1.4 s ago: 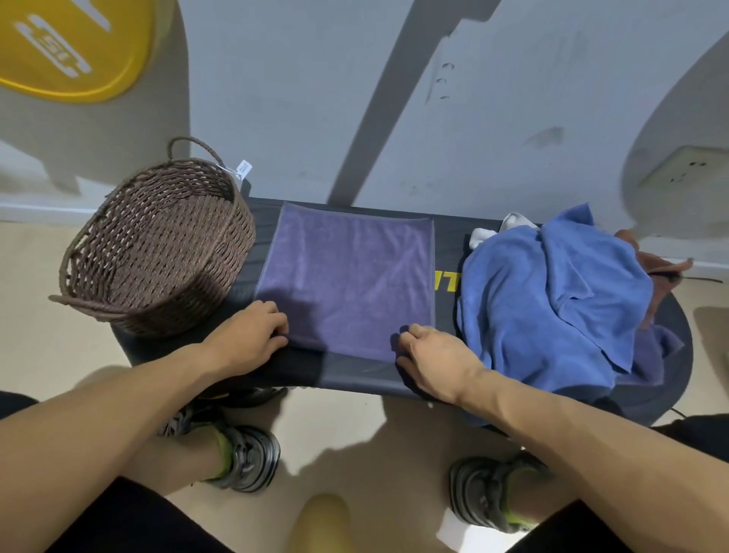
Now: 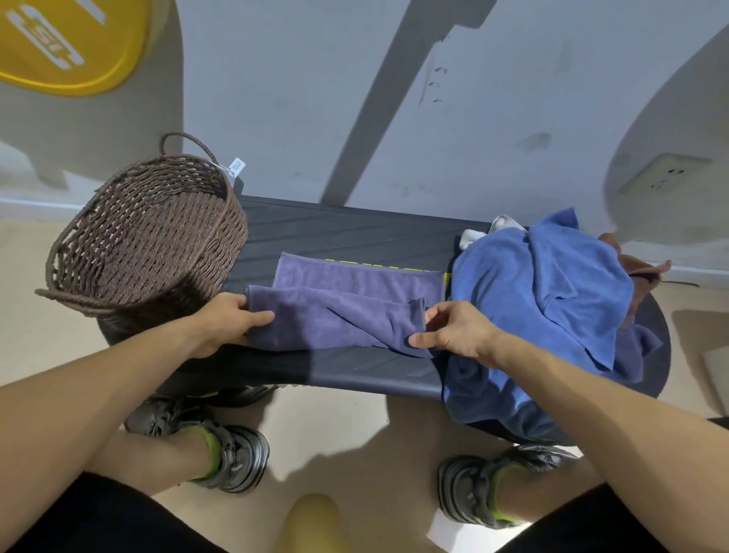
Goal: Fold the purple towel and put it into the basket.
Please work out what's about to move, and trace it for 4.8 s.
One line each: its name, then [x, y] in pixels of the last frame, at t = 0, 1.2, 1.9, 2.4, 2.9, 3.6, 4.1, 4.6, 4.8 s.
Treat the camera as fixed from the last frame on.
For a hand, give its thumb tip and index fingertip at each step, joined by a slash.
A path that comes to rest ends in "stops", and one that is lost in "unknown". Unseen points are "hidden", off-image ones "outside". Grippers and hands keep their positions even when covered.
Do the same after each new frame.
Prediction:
purple towel: [344, 310] [338, 322] [335, 325] [337, 323] [337, 329] [332, 330] [328, 318] [312, 319] [295, 318]
left hand: [273, 318]/[273, 316] [257, 290]/[250, 297] [254, 287]/[246, 296] [264, 309]/[241, 325] [243, 351]/[226, 359] [363, 349]/[379, 315] [362, 340]/[375, 314] [317, 297]/[320, 293] [282, 303]/[281, 294]
right hand: [407, 343]/[426, 332] [425, 308]/[432, 313] [422, 297]/[427, 311] [408, 325]/[429, 337] [423, 374]/[446, 368] [402, 337]/[424, 342] [389, 317]/[395, 315] [335, 310]/[332, 294] [335, 315]/[330, 312]

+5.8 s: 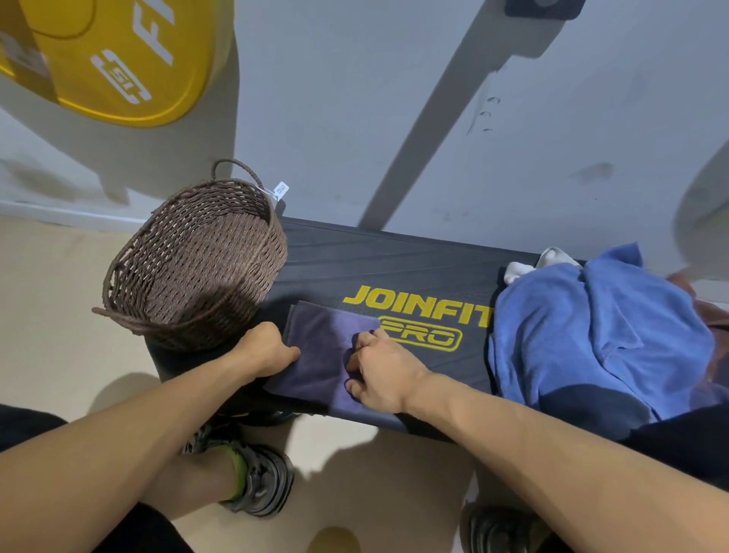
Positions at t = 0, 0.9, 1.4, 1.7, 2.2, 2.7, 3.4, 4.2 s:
purple towel: [322, 353] [431, 377] [412, 380] [412, 373] [412, 368] [415, 365] [409, 377] [413, 375]
left hand: [297, 348]/[278, 356] [417, 373]/[399, 362] [374, 340]/[369, 344] [377, 356]/[365, 356] [385, 418]/[391, 378] [371, 382]/[364, 386] [376, 347]/[363, 354] [389, 350]/[372, 363]
right hand: [347, 377]/[357, 372] [443, 383]/[452, 373] [446, 347]/[460, 345] [441, 352]/[465, 339] [406, 418]/[409, 377] [437, 403]/[427, 394] [440, 354]/[453, 361] [441, 351]/[453, 350]

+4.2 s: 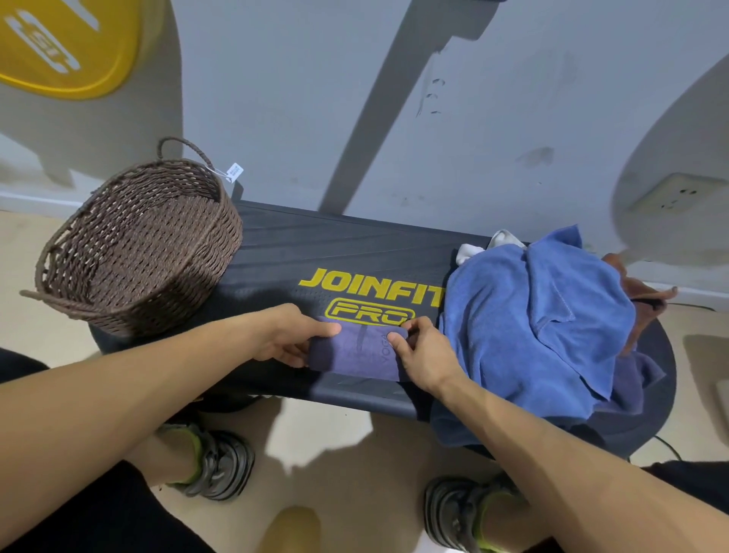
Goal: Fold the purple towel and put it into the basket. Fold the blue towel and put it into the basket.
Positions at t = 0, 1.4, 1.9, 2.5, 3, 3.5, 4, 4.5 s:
purple towel: [359, 351] [151, 238] [120, 272] stops
blue towel: [538, 325] [538, 325] [538, 325] [538, 325] [538, 325] [501, 349] [502, 347] [400, 314]
left hand: [340, 330]/[324, 343] [141, 195]/[140, 202] [103, 241]/[105, 246] [119, 240]/[118, 228] [359, 260]/[360, 257] [527, 336]/[520, 326] [554, 251]/[544, 243] [380, 164]/[384, 210]
right hand: [392, 330]/[404, 329] [168, 235]/[194, 249] [147, 276]/[154, 267] [139, 248]/[147, 231] [448, 275]/[450, 264] [540, 344]/[544, 340] [560, 229]/[544, 233] [422, 275]/[418, 227]

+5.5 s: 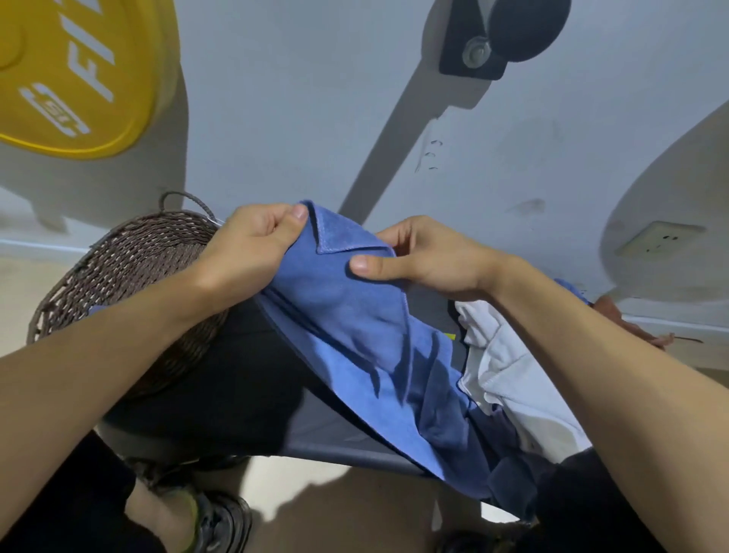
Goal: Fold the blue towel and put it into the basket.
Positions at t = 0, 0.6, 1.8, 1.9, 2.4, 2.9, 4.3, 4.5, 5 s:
blue towel: [364, 336] [384, 326] [390, 392] [390, 392] [377, 357] [375, 361] [386, 348] [382, 329] [381, 334]
left hand: [306, 204]/[301, 242] [356, 255]/[358, 256] [335, 363]/[325, 353] [329, 370]/[316, 340] [351, 302]/[341, 312] [322, 377]/[309, 387] [315, 273]/[312, 280] [309, 261]/[303, 265] [325, 358]/[304, 361]
right hand: [350, 260]/[352, 277] [395, 190]/[391, 229] [415, 343]/[427, 337] [394, 346]/[403, 317] [372, 287]/[393, 294] [415, 401]/[439, 402] [422, 318]/[436, 328] [435, 276]/[443, 282] [425, 345]/[452, 337]

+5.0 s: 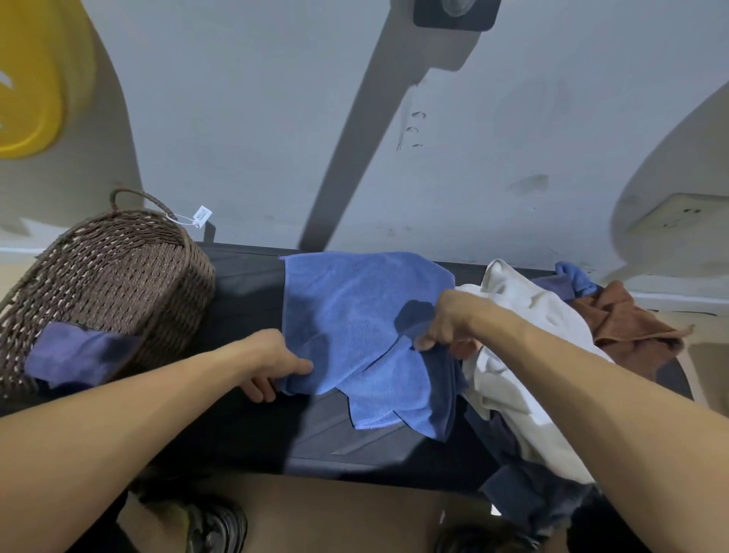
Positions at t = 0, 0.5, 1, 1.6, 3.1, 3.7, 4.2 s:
blue towel: [367, 336] [360, 359] [361, 355] [365, 351] [347, 409] [348, 436] [339, 378]
left hand: [308, 366]/[285, 369] [276, 388]/[266, 389] [333, 426]/[325, 417] [329, 358]/[328, 356] [322, 529]/[299, 508] [309, 359]/[300, 383] [257, 296]/[253, 318]
right hand: [415, 348]/[445, 338] [416, 415]/[416, 415] [388, 451]/[382, 396] [384, 372]/[383, 359] outside [353, 537]/[354, 517] [408, 318]/[418, 317]

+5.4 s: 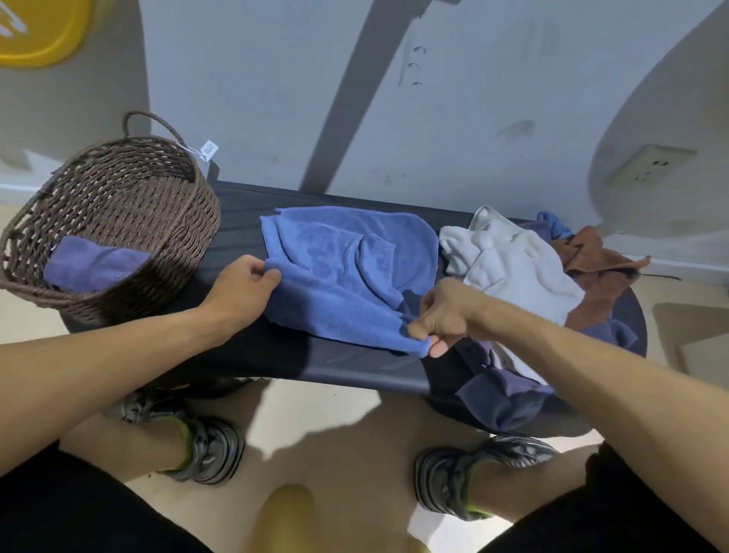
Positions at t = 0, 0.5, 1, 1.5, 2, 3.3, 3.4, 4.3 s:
blue towel: [351, 276] [363, 291] [363, 302] [359, 302] [349, 296] [320, 300] [310, 291] [303, 294]
left hand: [277, 271]/[273, 275] [307, 318]/[287, 316] [305, 345]/[285, 340] [296, 349]/[278, 325] [260, 351]/[252, 348] [223, 355]/[211, 367] [216, 349]/[200, 360] [200, 344]/[189, 349]
right hand: [422, 336]/[424, 332] [467, 358]/[461, 347] [370, 268]/[386, 279] [294, 252]/[301, 240] [300, 220]/[303, 217] [275, 216]/[284, 215] [265, 201]/[269, 198] [271, 199]/[277, 202]

